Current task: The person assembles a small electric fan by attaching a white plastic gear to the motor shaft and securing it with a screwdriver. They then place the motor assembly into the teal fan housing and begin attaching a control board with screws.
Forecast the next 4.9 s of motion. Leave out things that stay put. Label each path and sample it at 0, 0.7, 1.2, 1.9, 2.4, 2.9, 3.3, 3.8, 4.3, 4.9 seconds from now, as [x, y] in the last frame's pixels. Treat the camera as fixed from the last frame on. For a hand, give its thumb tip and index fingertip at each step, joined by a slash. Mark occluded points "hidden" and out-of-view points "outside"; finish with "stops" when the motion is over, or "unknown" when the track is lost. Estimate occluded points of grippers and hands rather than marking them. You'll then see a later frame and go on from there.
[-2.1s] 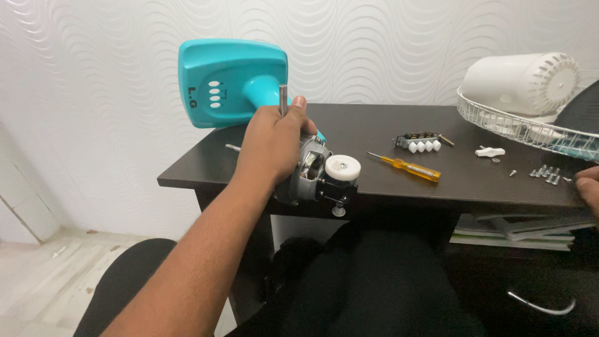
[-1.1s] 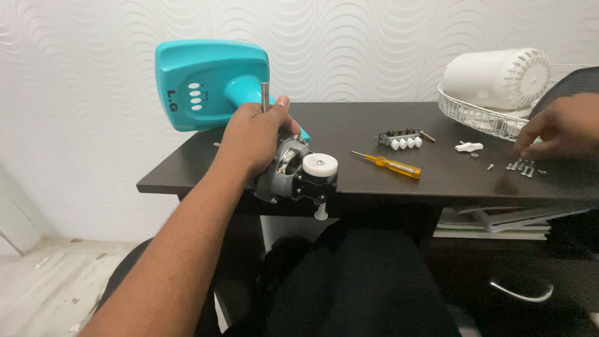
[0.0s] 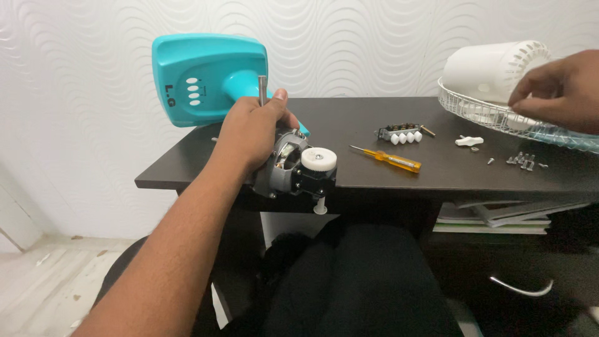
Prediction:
small metal screw: [510, 108] [318, 142] [309, 154] hidden hidden hidden hidden hidden hidden hidden
left hand: [282, 91]/[292, 129] [275, 87]/[288, 127] [273, 88]/[289, 127] stops
right hand: [517, 111]/[518, 110] [325, 148]/[319, 143] [320, 159]/[310, 151] [311, 168]/[328, 163] [311, 162]/[319, 159] [312, 163]/[321, 161] [311, 163]/[315, 159] [308, 166]/[311, 153] [311, 169]/[315, 164] [306, 165]/[325, 174]

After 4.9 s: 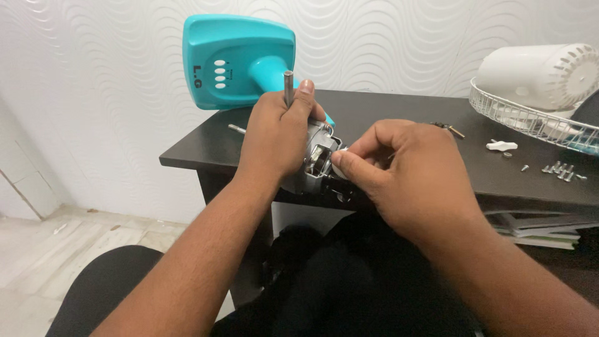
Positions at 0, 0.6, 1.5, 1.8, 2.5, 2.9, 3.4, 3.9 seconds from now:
yellow screwdriver: [389, 146] [389, 146] [389, 146] [389, 146] [436, 120] [425, 97] [391, 105] [374, 108]
right hand: [337, 159]/[355, 169] [347, 168]/[359, 172] [344, 172]/[349, 175] [342, 174]/[347, 183] [440, 141]/[453, 140] [419, 111]/[414, 91] [387, 130]/[387, 85] [348, 138]/[354, 71]

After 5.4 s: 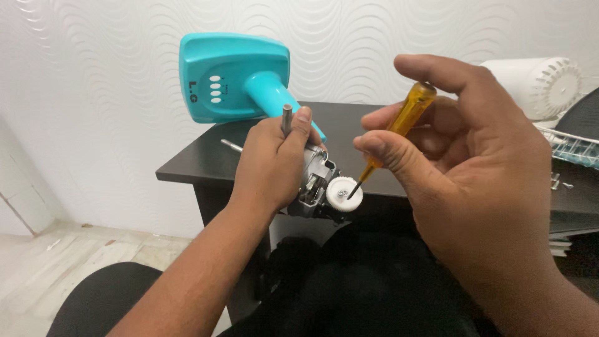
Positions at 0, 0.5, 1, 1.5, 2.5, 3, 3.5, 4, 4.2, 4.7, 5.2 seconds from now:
yellow screwdriver: [395, 133] [381, 129] [377, 129] [370, 129] [352, 137] [361, 133] [379, 132] [357, 134] [356, 134] [364, 139] [359, 141]
right hand: [370, 136]/[401, 75] [370, 131]/[381, 79] [369, 131]/[367, 76] [361, 132]/[360, 78] [343, 134]/[346, 81] [349, 141]/[351, 79] [359, 147]/[369, 92] [341, 154]/[347, 95] [335, 151]/[354, 102] [345, 159]/[355, 99] [340, 166]/[359, 114]

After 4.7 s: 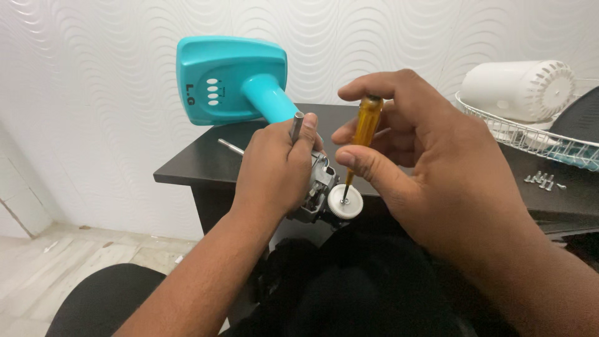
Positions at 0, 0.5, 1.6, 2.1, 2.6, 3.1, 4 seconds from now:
yellow screwdriver: [361, 140] [356, 142] [374, 141] [361, 148] [372, 143] [367, 143] [367, 139]
left hand: [309, 114]/[315, 156] [306, 113]/[314, 156] [306, 114]/[315, 156] [319, 122]/[318, 157] [304, 113]/[313, 156] [301, 112]/[311, 154] [313, 117]/[315, 155]
right hand: [342, 160]/[352, 101] [337, 167]/[356, 115] [366, 154]/[361, 118] [340, 159]/[368, 138] [364, 160]/[350, 96] [358, 158]/[350, 112] [341, 154]/[366, 130]

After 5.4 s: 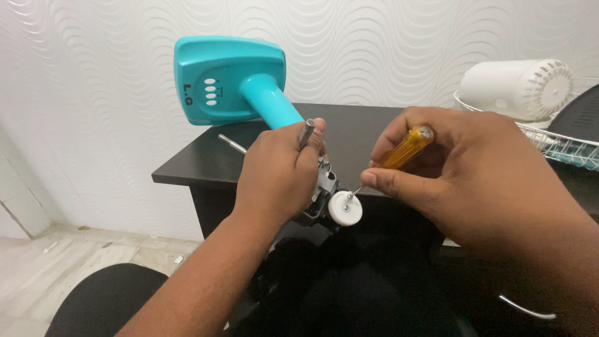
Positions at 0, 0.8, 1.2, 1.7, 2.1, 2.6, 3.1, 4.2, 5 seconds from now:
grey fan motor with white gear: [321, 190] [327, 196] [327, 198] [325, 193] [315, 189] [313, 186] [311, 184] [340, 150] [337, 140]
yellow screwdriver: [397, 157] [405, 165] [416, 180] [424, 196] [402, 202] [370, 199] [369, 193] [391, 134] [398, 100]
small metal screw: [350, 198] [356, 213] [358, 214] [358, 208] [354, 195] hidden hidden hidden hidden
left hand: [318, 121]/[317, 159] [331, 133]/[320, 163] [331, 133]/[320, 166] [324, 127]/[319, 159] [307, 113]/[314, 155] [303, 110]/[312, 151] [301, 112]/[308, 148] [341, 96]/[313, 97] [215, 102]/[165, 73]
right hand: [377, 183]/[392, 180] [376, 175]/[404, 183] [376, 177]/[401, 199] [384, 175]/[392, 195] [363, 191]/[363, 176] [332, 218]/[350, 197] [330, 209]/[351, 188] [364, 127]/[377, 133] [373, 99]/[385, 99]

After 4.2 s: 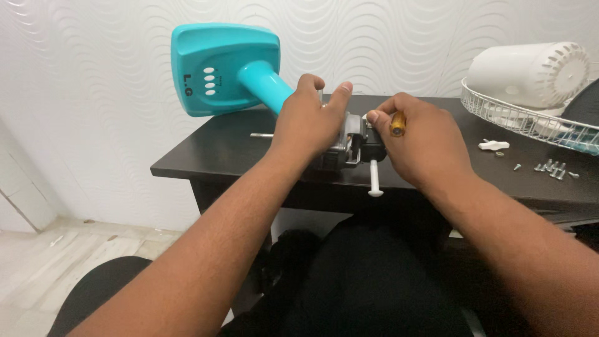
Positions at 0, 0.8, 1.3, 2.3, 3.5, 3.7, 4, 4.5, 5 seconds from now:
grey fan motor with white gear: [344, 140] [342, 130] [340, 126] [358, 104] [361, 99] [360, 99] [356, 99] [356, 100] [366, 92]
yellow screwdriver: [398, 123] [405, 87] [370, 110] [386, 82] [421, 75] [413, 84] [418, 86] [405, 80] [363, 92]
teal fan base housing: [227, 70] [227, 66] [221, 69] [217, 68] [224, 74] [224, 75] [214, 70] [238, 62] [250, 79]
left hand: [346, 84]/[317, 85] [217, 93]/[166, 63] [207, 89]/[178, 81] [209, 83]/[192, 88] [222, 120]/[210, 109] [223, 120]/[211, 109] [214, 118]/[201, 106] [240, 120]/[231, 92] [258, 156]/[261, 119]
right hand: [370, 116]/[383, 122] [379, 86]/[391, 87] [334, 123]/[364, 101] [347, 133]/[374, 90] [388, 106]/[392, 101] [387, 115]/[389, 111] [394, 115]/[394, 106] [376, 102]/[379, 101] [352, 117]/[345, 101]

